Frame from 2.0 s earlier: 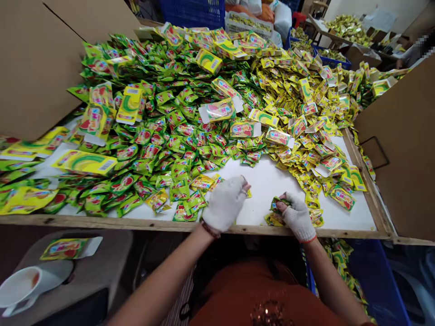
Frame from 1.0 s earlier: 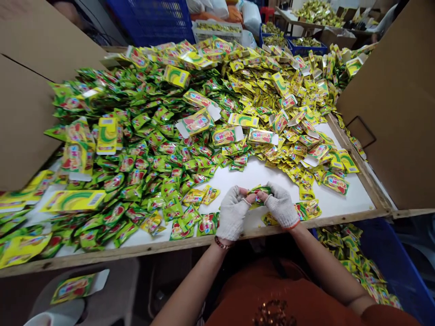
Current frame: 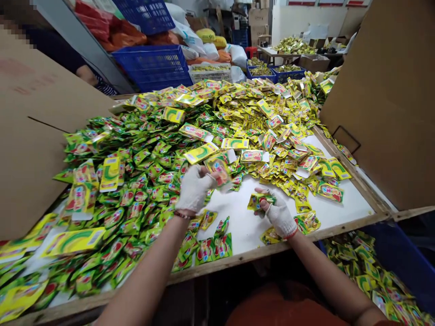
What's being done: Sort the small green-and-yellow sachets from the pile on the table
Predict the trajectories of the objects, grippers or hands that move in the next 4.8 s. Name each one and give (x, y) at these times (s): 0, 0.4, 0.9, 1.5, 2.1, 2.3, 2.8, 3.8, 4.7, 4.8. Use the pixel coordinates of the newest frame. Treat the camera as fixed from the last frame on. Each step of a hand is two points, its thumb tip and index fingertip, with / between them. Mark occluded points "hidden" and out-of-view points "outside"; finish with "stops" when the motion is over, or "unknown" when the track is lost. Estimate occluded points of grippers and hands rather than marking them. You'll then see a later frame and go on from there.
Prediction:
small printed yellow-green carton: (219, 170) (248, 208) (251, 209) (253, 212) (254, 212) (252, 212) (253, 215) (253, 232) hidden hidden
bunch of green and yellow sachets: (260, 202) (264, 205) (269, 201) (265, 205) (263, 208) hidden hidden hidden hidden hidden
left hand: (220, 173)/(211, 174) (246, 224)/(245, 193) (253, 216)/(243, 205) (255, 218)/(246, 209) (252, 218)/(245, 207) (251, 217)/(244, 205) (250, 215)/(242, 206) (251, 228)/(245, 212) (237, 178)/(234, 179) (240, 178)/(232, 174)
right hand: (259, 200)/(257, 192) (258, 204)/(259, 203) (267, 196)/(271, 195) (262, 200)/(265, 204) (267, 207)/(271, 214) (262, 211)/(256, 215) (262, 209)/(259, 200) (253, 222)/(252, 225) (310, 204)/(323, 214) (290, 190)/(295, 198)

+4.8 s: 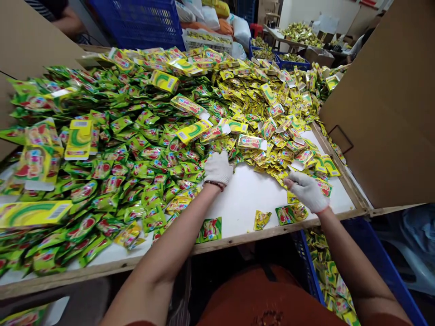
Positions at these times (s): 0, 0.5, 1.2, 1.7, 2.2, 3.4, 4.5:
small printed yellow-green carton: (251, 142) (251, 142) (251, 142) (254, 172) (251, 191) (246, 213) (243, 219)
bunch of green and yellow sachets: hidden (226, 179) (261, 180) (278, 171) (266, 187) hidden hidden
left hand: (234, 163)/(226, 158) (224, 176)/(224, 176) (253, 166)/(253, 162) (250, 177)/(252, 164) (245, 196)/(249, 182) (245, 201)/(244, 194) (236, 207)/(239, 209)
right hand: (285, 180)/(289, 188) (262, 163)/(264, 166) (264, 182)/(266, 185) (280, 169)/(278, 172) (264, 187)/(268, 193) (250, 207)/(245, 212) (243, 206)/(241, 209)

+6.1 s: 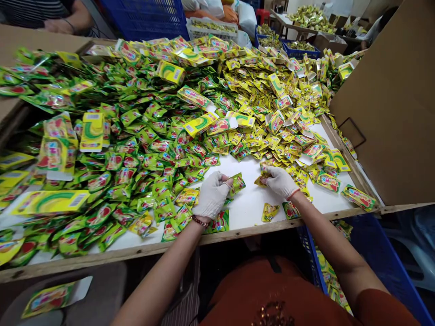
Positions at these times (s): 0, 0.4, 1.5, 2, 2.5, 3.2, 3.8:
small printed yellow-green carton: (201, 124) (201, 124) (205, 116) (241, 183) (247, 193) (254, 194) (258, 195)
bunch of green and yellow sachets: (235, 184) (256, 184) (255, 180) (258, 178) (262, 190) hidden hidden
left hand: (233, 179)/(229, 182) (253, 185)/(246, 186) (213, 136)/(211, 127) (243, 188)/(243, 172) (243, 198)/(245, 184) (247, 198)/(249, 181) (254, 199)/(254, 177)

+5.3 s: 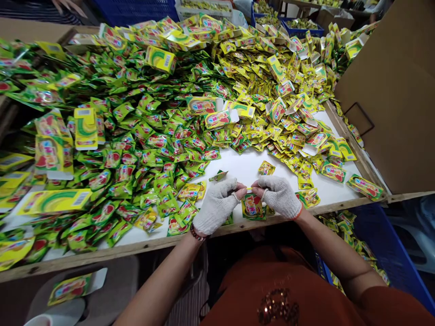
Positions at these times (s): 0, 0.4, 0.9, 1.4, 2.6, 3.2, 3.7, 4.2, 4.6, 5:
small printed yellow-green carton: (315, 143) (315, 143) (315, 143) hidden (289, 170) (280, 171) (249, 173) (234, 176) stops
flat yellow carton with barcode: hidden hidden hidden hidden (293, 186) (302, 186) stops
bunch of yellow sachets: hidden hidden hidden hidden hidden hidden hidden (291, 177) (278, 171) (274, 174)
closed green-edged printed carton: (333, 171) (333, 171) (333, 171) (333, 171) (333, 171) (333, 171) hidden hidden hidden (321, 174)
left hand: (246, 189)/(248, 191) (242, 200)/(240, 195) (252, 191)/(250, 187) (266, 184)/(266, 180) (276, 186)/(276, 169) (273, 177)/(271, 172) (259, 176)/(259, 169) (294, 183)/(289, 173) (278, 172)/(269, 172) (273, 171)/(266, 172)
right hand: (252, 189)/(252, 193) (250, 201)/(245, 188) (257, 199)/(257, 175) (336, 183)/(334, 179) (298, 173)/(290, 168) (295, 175)/(288, 166) (313, 162)/(316, 155) (297, 177)/(295, 174) (305, 162)/(308, 158) (318, 157)/(313, 160)

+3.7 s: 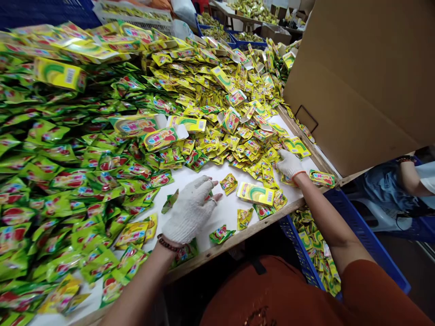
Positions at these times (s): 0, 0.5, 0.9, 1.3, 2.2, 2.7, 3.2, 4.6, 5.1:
small printed yellow-green carton: (209, 192) (192, 200) (192, 200) (192, 200) (192, 200) (192, 200) (192, 200) (208, 204) (213, 208)
bunch of yellow sachets: hidden (252, 187) (238, 184) (235, 187) (234, 190) (233, 199) (236, 193) (247, 194) (241, 191)
closed green-edged printed carton: hidden hidden hidden (282, 176) (283, 185) stops
left hand: (219, 193)/(219, 186) (255, 193)/(251, 183) (237, 185)/(230, 186) (232, 185)/(227, 187) (229, 189)/(225, 189) (229, 188)/(228, 193) (232, 190)/(226, 186) (213, 207)/(216, 190) (211, 214)/(211, 200)
right hand: (276, 164)/(277, 158) (258, 185)/(256, 183) (268, 166)/(271, 161) (277, 160)/(274, 163) (255, 198)/(241, 196) (250, 202)/(240, 206) (245, 195)/(249, 190) (247, 192)/(246, 187) (239, 191)/(241, 189)

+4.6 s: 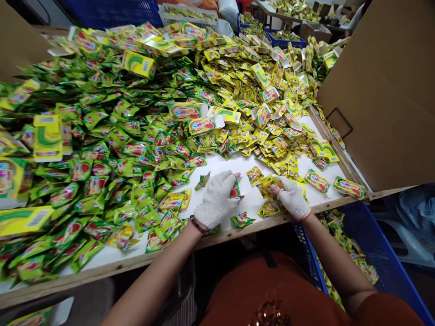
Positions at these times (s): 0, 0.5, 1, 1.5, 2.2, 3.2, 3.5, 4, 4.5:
small printed yellow-green carton: (235, 189) (237, 195) (248, 201) (245, 195) (246, 191) (246, 199) (242, 201) (242, 199) (246, 207)
bunch of yellow sachets: (270, 187) (265, 184) (262, 200) (257, 191) hidden hidden hidden hidden hidden
left hand: (238, 193)/(242, 178) (234, 199)/(235, 186) (241, 207)/(245, 196) (239, 202)/(243, 186) (240, 199)/(245, 180) (243, 201)/(240, 189) (238, 199)/(234, 197) (239, 197)/(232, 192) (245, 201)/(242, 196)
right hand: (270, 186)/(269, 181) (263, 183)/(264, 181) (260, 196)/(266, 198) (253, 188)/(251, 187) (250, 189)/(252, 192) (251, 195)/(248, 195) (247, 196)/(247, 183) (249, 194)/(249, 186) (252, 193)/(249, 185)

